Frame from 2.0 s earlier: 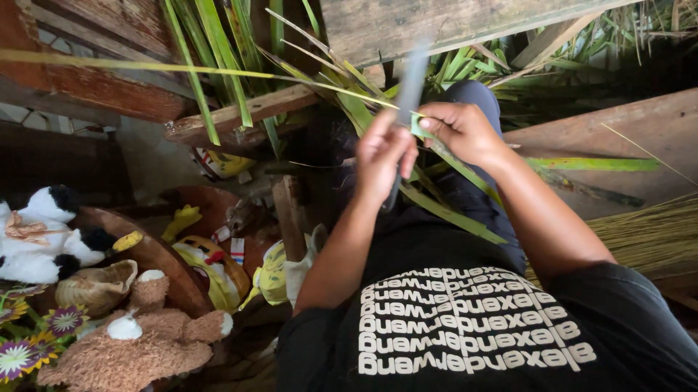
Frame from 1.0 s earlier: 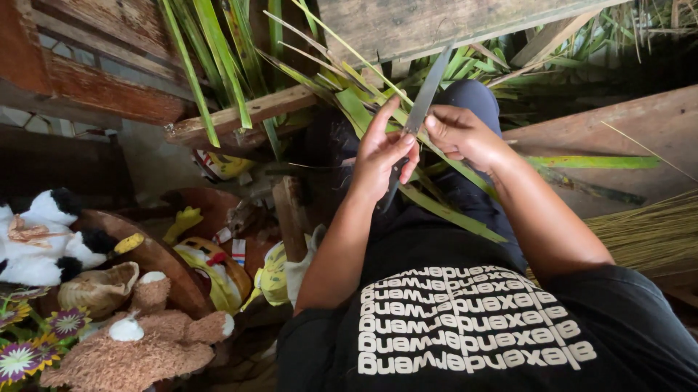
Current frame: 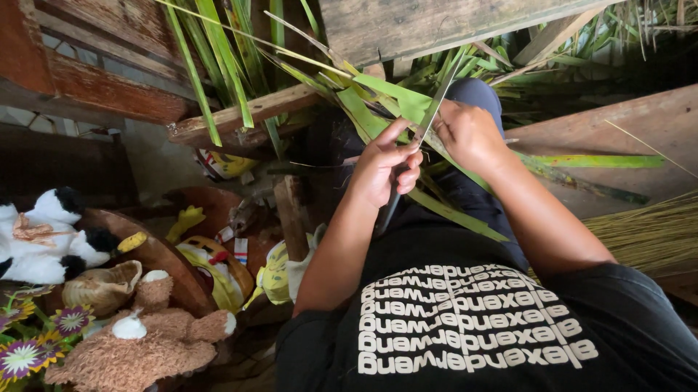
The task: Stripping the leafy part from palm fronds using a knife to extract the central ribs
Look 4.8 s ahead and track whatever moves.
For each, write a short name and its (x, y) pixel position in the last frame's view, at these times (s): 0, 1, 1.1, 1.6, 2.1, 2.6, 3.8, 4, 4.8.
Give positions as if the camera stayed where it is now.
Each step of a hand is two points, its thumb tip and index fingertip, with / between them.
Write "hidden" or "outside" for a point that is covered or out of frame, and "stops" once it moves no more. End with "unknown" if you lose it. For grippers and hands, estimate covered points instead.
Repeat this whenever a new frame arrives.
knife with black handle: (420, 134) (413, 118) (413, 117) (410, 116) (413, 122) (409, 120) (397, 111) (393, 109) (418, 123)
palm leaflet with thin central rib: (406, 100) (392, 99) (393, 99) (398, 90) (402, 84) (398, 85) (397, 92) (404, 100) (472, 94)
left hand: (415, 146)/(412, 115) (413, 127)/(397, 103) (412, 126)/(393, 103) (412, 130)/(402, 92) (416, 134)/(407, 96) (408, 132)/(402, 94) (397, 126)/(393, 95) (388, 123)/(384, 91) (415, 139)/(398, 92)
right hand: (432, 120)/(445, 125) (422, 120)/(432, 129) (421, 121)/(431, 132) (428, 114)/(426, 102) (425, 102)/(430, 106) (424, 102)/(408, 106) (419, 105)/(420, 119) (419, 106)/(420, 122) (422, 108)/(427, 93)

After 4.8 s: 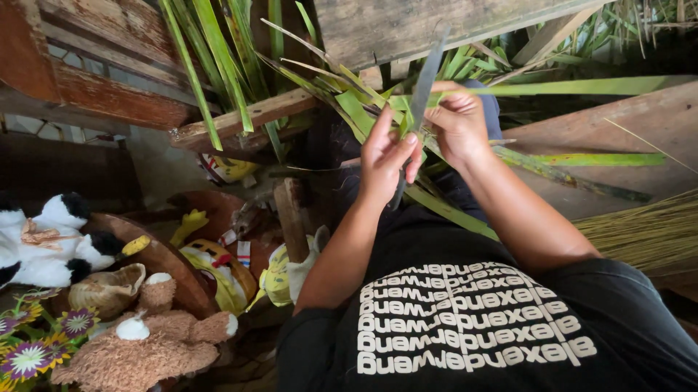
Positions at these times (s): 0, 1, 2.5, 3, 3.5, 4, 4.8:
knife with black handle: (416, 122) (410, 124) (377, 118) (414, 124) (400, 118) (361, 110) (416, 130)
palm leaflet with thin central rib: (469, 93) (439, 111) (426, 120) (425, 119) (414, 117) (419, 112) (428, 116)
left hand: (413, 138)/(396, 92) (410, 133)/(391, 91) (378, 118)/(366, 86) (414, 136)/(383, 88) (403, 127)/(362, 80) (364, 115)/(348, 85) (416, 141)/(412, 101)
right hand: (420, 107)/(425, 93) (429, 111)/(424, 113) (433, 126)/(428, 125) (430, 119)/(424, 124) (422, 121)/(415, 124) (428, 121)/(422, 123) (431, 125)/(427, 121)

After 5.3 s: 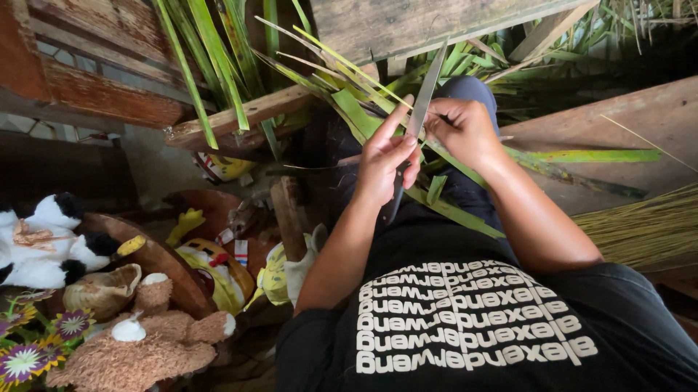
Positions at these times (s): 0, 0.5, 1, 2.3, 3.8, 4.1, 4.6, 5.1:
knife with black handle: (413, 128) (401, 121) (386, 127) (411, 132) (368, 112) (367, 110) (400, 124) (406, 130)
palm leaflet with thin central rib: (425, 115) (416, 116) (407, 114) (422, 118) (407, 124) (405, 124) (412, 117) (417, 120)
left hand: (415, 141)/(408, 99) (403, 131)/(393, 96) (389, 122)/(383, 96) (413, 139)/(402, 102) (371, 114)/(354, 83) (369, 112)/(341, 81) (400, 132)/(392, 100) (408, 138)/(399, 100)
right hand: (427, 122)/(418, 121) (422, 124)/(413, 120) (416, 123)/(409, 123) (425, 122)/(414, 123) (413, 132)/(407, 134) (413, 131)/(406, 132) (422, 123)/(410, 124) (423, 127)/(415, 122)

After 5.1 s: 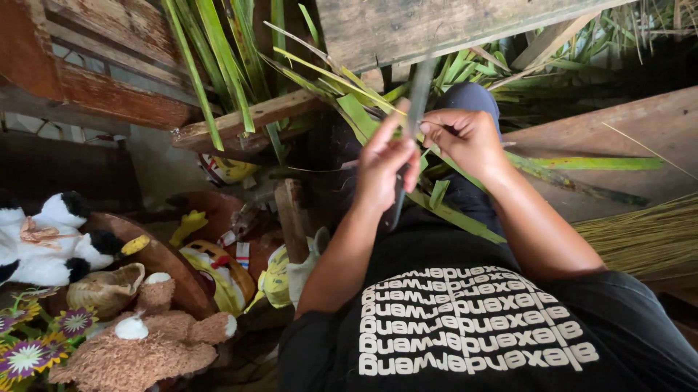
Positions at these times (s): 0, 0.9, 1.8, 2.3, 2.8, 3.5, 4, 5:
knife with black handle: (410, 133) (416, 138) (381, 124) (403, 131) (364, 120) (356, 115) (345, 117) (399, 130)
palm leaflet with thin central rib: (421, 123) (427, 124) (415, 124) (413, 114) stops
left hand: (412, 141)/(404, 102) (415, 147)/(412, 110) (380, 125)/(371, 97) (405, 137)/(395, 105) (365, 122)/(351, 96) (359, 119)/(342, 94) (346, 117)/(335, 96) (402, 137)/(393, 107)
right hand: (427, 130)/(419, 125) (426, 129)/(419, 134) (423, 129)/(415, 129) (416, 119)/(407, 123) (417, 124)/(409, 125) (411, 122)/(403, 120) (415, 122)/(407, 120) (418, 123)/(409, 122)

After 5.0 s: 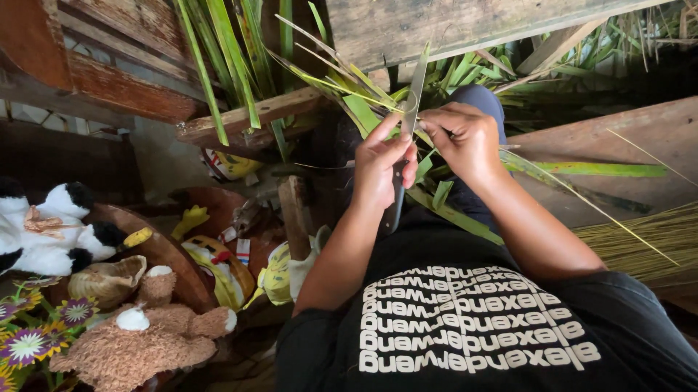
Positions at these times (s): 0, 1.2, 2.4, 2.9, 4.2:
knife with black handle: (407, 131) (354, 124) (399, 127) (386, 128) (405, 133)
palm leaflet with thin central rib: (419, 119) (431, 127) (388, 114) (401, 124) (397, 111)
left hand: (409, 138)/(402, 108) (351, 143)/(350, 116) (400, 138)/(400, 112) (387, 137)/(383, 108) (407, 138)/(394, 103)
right hand: (426, 124)/(418, 123) (465, 121)/(440, 123) (409, 139)/(407, 134) (420, 135)/(413, 136) (414, 125)/(412, 127)

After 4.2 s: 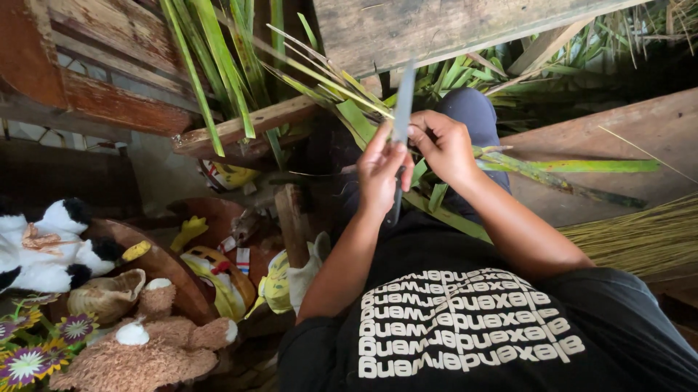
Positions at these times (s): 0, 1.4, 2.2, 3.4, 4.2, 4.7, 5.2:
knife with black handle: (399, 137) (389, 135) (377, 126) (380, 128) (383, 134) (377, 132) (364, 124)
palm leaflet with thin central rib: (390, 117) (401, 126) stops
left hand: (401, 143)/(387, 109) (389, 139)/(383, 112) (379, 135)/(367, 109) (381, 135)/(367, 106) (385, 141)/(372, 113) (380, 136)/(363, 109) (365, 129)/(351, 105)
right hand: (407, 129)/(406, 132) (413, 134)/(408, 135) (413, 128)/(417, 109) (411, 132)/(405, 131) (414, 136)/(408, 137) (414, 135)/(408, 134) (417, 134)/(411, 132)

